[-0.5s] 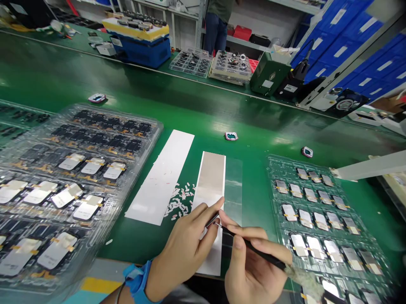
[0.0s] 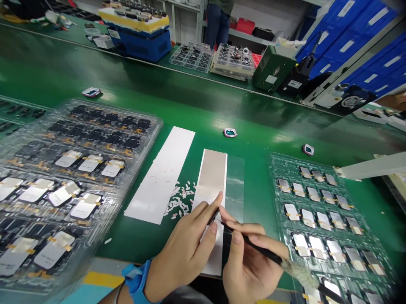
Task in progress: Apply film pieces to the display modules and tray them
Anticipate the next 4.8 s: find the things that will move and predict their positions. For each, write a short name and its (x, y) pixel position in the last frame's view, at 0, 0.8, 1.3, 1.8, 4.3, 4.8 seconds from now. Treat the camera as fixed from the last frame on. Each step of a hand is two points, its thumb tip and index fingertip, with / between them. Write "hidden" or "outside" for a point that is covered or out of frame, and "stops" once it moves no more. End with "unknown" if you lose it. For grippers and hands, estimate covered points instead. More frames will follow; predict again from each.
display module: (213, 216) (212, 216) (212, 215) (212, 214) outside outside
display module: (69, 158) (69, 158) (69, 158) (69, 158) (65, 161) (43, 156)
left hand: (215, 223)/(225, 192) (214, 219)/(222, 191) (213, 219)/(223, 190) (212, 217)/(223, 190) (68, 168)/(83, 153) (49, 153)/(59, 157)

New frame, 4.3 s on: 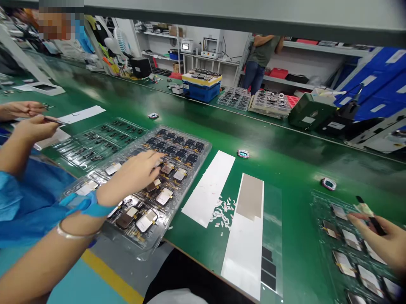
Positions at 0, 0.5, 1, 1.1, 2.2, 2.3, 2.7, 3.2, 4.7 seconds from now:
black tweezers with taped handle: hidden hidden hidden outside (336, 285) (335, 284) (324, 276) (325, 288) (303, 269)
display module: (156, 164) (149, 159) (187, 230) (232, 272) (277, 260) (274, 247) (260, 241) (253, 232) (248, 223)
black film piece: (267, 253) (267, 253) (267, 253) (267, 253) (277, 259) (277, 256) (259, 243) hidden hidden
left hand: (159, 168)/(164, 160) (156, 158)/(154, 161) (187, 218)/(192, 219) (213, 256)/(221, 264) (265, 262)/(271, 270) (259, 248)/(260, 256) (250, 243)/(248, 249) (248, 236)/(262, 223) (245, 231)/(255, 212)

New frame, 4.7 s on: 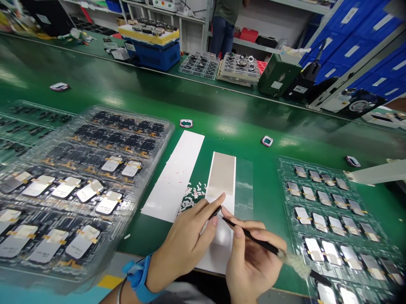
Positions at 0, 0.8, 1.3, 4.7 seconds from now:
black tweezers with taped handle: (271, 248) (273, 256) (282, 257) (281, 220)
right hand: (239, 227)/(254, 236) (237, 229)/(251, 241) (244, 233)/(259, 241) (277, 215)/(261, 219)

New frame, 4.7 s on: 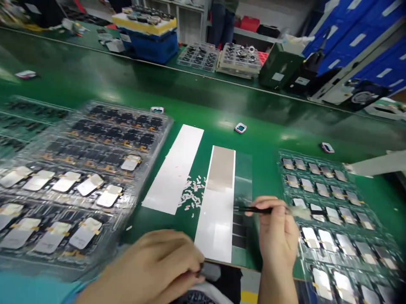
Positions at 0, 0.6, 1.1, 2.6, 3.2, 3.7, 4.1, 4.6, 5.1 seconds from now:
black tweezers with taped handle: (279, 210) (284, 221) (283, 220) (296, 235) (286, 241) (278, 236) (277, 239) stops
display module: hidden (244, 236) (243, 236) (232, 213) (222, 211) (219, 207) stops
black film piece: (239, 209) (239, 209) (245, 215) (249, 214) (229, 209) hidden hidden hidden hidden
right hand: (276, 205)/(260, 210) (261, 217)/(268, 215) (261, 216)/(269, 216) (269, 221)/(279, 227) (254, 222)/(267, 229) (246, 218)/(261, 225) (244, 218)/(258, 226) stops

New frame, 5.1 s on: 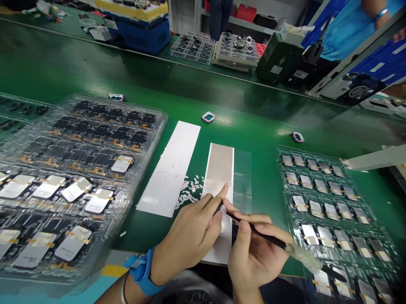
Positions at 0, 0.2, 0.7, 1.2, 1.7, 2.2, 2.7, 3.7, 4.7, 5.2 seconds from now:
black tweezers with taped handle: (279, 242) (280, 241) (280, 242) (279, 243) (278, 242) (276, 241) (281, 244) (272, 230) hidden hidden
display module: (218, 209) (217, 208) (217, 208) (218, 209) (218, 209) (217, 209) (217, 211) (220, 217) (20, 206) (82, 159)
left hand: (219, 211)/(231, 183) (219, 211)/(231, 184) (220, 211)/(232, 184) (219, 211)/(232, 184) (219, 211)/(231, 184) (219, 212)/(230, 183) (216, 210)/(230, 187) (222, 219)/(231, 195) (46, 201)/(64, 190) (99, 154)/(96, 156)
right hand: (243, 221)/(260, 230) (245, 220)/(261, 229) (243, 221)/(260, 230) (242, 219)/(259, 227) (241, 220)/(256, 228) (240, 220)/(253, 228) (244, 223)/(259, 232) (256, 227)/(249, 222) unknown

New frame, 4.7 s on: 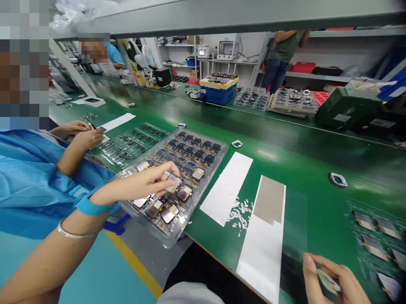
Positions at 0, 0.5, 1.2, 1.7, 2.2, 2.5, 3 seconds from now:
black tweezers with taped handle: hidden hidden (297, 249) (338, 270) (351, 268) (346, 265) (314, 244)
display module: (171, 180) (184, 164) hidden hidden (190, 166) stops
display module: (199, 174) (199, 174) (198, 171) (194, 172) (238, 225) (283, 278) (245, 245)
white backing sheet with tan film: (265, 234) (265, 234) (265, 234) (265, 234) (265, 234) (265, 234) (234, 202)
left hand: (177, 181)/(178, 179) (190, 164)/(187, 164) (201, 176)/(203, 171) (199, 175)/(200, 173) unknown

